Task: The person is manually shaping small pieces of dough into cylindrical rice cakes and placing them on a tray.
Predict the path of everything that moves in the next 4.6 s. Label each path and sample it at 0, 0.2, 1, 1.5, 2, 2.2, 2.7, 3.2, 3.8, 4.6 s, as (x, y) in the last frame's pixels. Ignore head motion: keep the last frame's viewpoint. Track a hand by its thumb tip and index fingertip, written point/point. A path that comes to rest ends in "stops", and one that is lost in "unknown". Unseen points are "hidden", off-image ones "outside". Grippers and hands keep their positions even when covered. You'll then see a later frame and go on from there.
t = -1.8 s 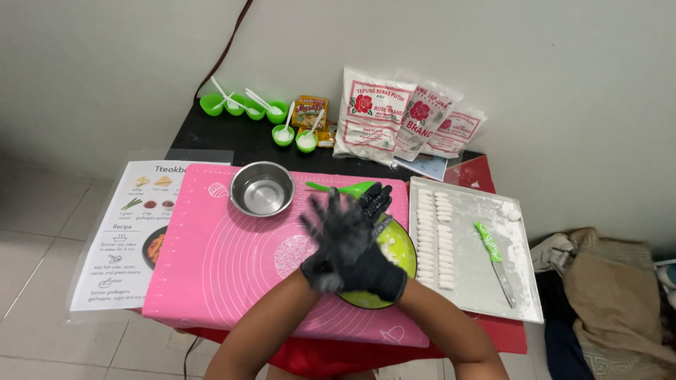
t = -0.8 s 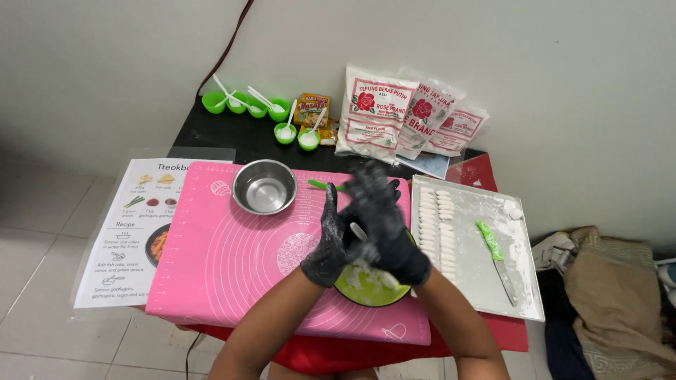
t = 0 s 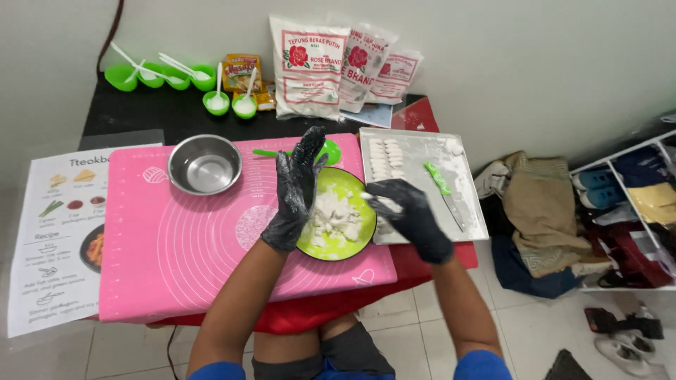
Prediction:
green-handled knife: (445, 194) (445, 194) (445, 194) (445, 194) (445, 194) (446, 191) (454, 182) (460, 183) (461, 207) (461, 246)
rolled white rice cake: (369, 196) (406, 217) (405, 229) stops
left hand: (279, 152)/(310, 131) (288, 151)/(316, 132) (299, 154)/(327, 137) (300, 154)/(328, 139) (301, 157)/(327, 140) (300, 156)/(326, 139) (300, 154)/(325, 139) (303, 156)/(328, 140) stops
right hand: (365, 203)/(365, 189) (406, 223)/(407, 208) (407, 237)/(410, 227) (425, 233)/(427, 217) (436, 208)/(438, 193) (443, 194)/(447, 179) (449, 182)/(455, 173) (450, 183)/(451, 176) (450, 206)/(446, 193) (443, 243)/(435, 235)

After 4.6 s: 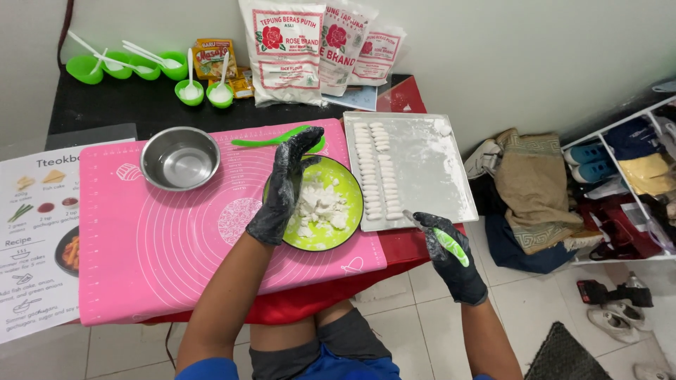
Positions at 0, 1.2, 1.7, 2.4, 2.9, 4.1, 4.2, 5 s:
green-handled knife: (436, 235) (433, 241) (435, 243) (440, 229) (430, 226) (419, 243) stops
left hand: (281, 147)/(310, 130) (282, 147)/(309, 131) (283, 148)/(310, 131) (346, 187)/(357, 165) (340, 179)/(338, 181) (340, 171)/(337, 173) stops
right hand: (429, 228)/(420, 221) (417, 236)/(418, 226) (419, 238)/(420, 228) (418, 222)/(418, 211) (411, 217)/(411, 210) (409, 239)/(403, 230) stops

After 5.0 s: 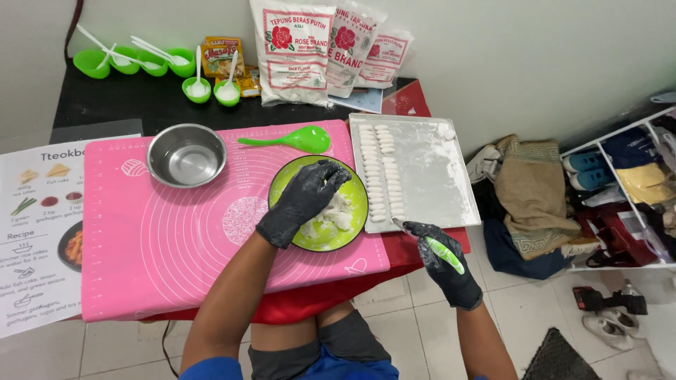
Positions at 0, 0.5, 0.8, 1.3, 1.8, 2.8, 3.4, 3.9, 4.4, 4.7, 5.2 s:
green-handled knife: (428, 242) (429, 241) (427, 243) (433, 240) (438, 234) (447, 212) (473, 215) (460, 194) (438, 218) (432, 222) (429, 222)
left hand: (347, 173)/(344, 174) (348, 174)/(343, 176) (349, 173)/(344, 176) (348, 174)/(344, 175) (348, 176)/(343, 177) (360, 202)/(365, 194) (342, 174)/(350, 169) (338, 170)/(339, 165) (338, 172)/(340, 168) stops
right hand: (416, 236)/(410, 230) (415, 235)/(411, 229) (411, 242)/(410, 233) (418, 235)/(416, 229) (423, 232)/(426, 224) (435, 199)/(433, 201) (464, 214)/(461, 206) (456, 206)/(447, 200) (444, 221)/(442, 209) (436, 228)/(437, 217) (434, 226)/(434, 216)

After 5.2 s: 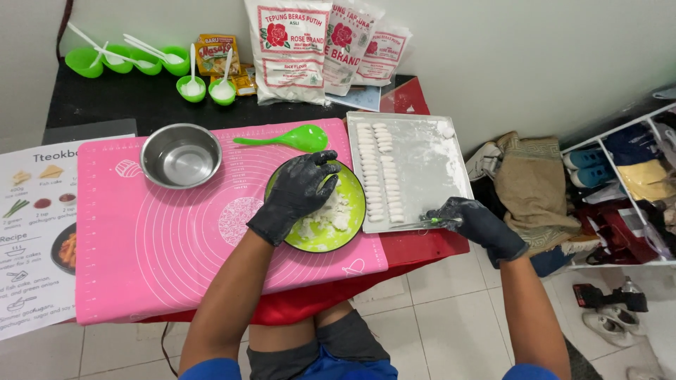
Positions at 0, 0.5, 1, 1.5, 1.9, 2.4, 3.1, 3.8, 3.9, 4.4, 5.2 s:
green-handled knife: (427, 222) (427, 221) (427, 219) (445, 202) (440, 178) (439, 180) (439, 186) stops
left hand: (336, 175)/(338, 170) (336, 177)/(339, 172) (336, 176)/(339, 171) (334, 172)/(336, 166) (323, 160)/(325, 152) (309, 154)/(315, 144) (309, 151)/(313, 142) (324, 167)/(324, 150) (329, 179)/(324, 152) (324, 171)/(324, 154) (325, 165)/(325, 148)
right hand: (433, 226)/(433, 215) (429, 225)/(431, 212) (428, 225)/(430, 211) (449, 212)/(451, 199) (440, 187)/(446, 171) (438, 187)/(445, 175) (313, 206)/(311, 184) (315, 175)/(315, 153) (318, 171)/(319, 149) (320, 172)/(325, 153) (320, 167)/(323, 145)

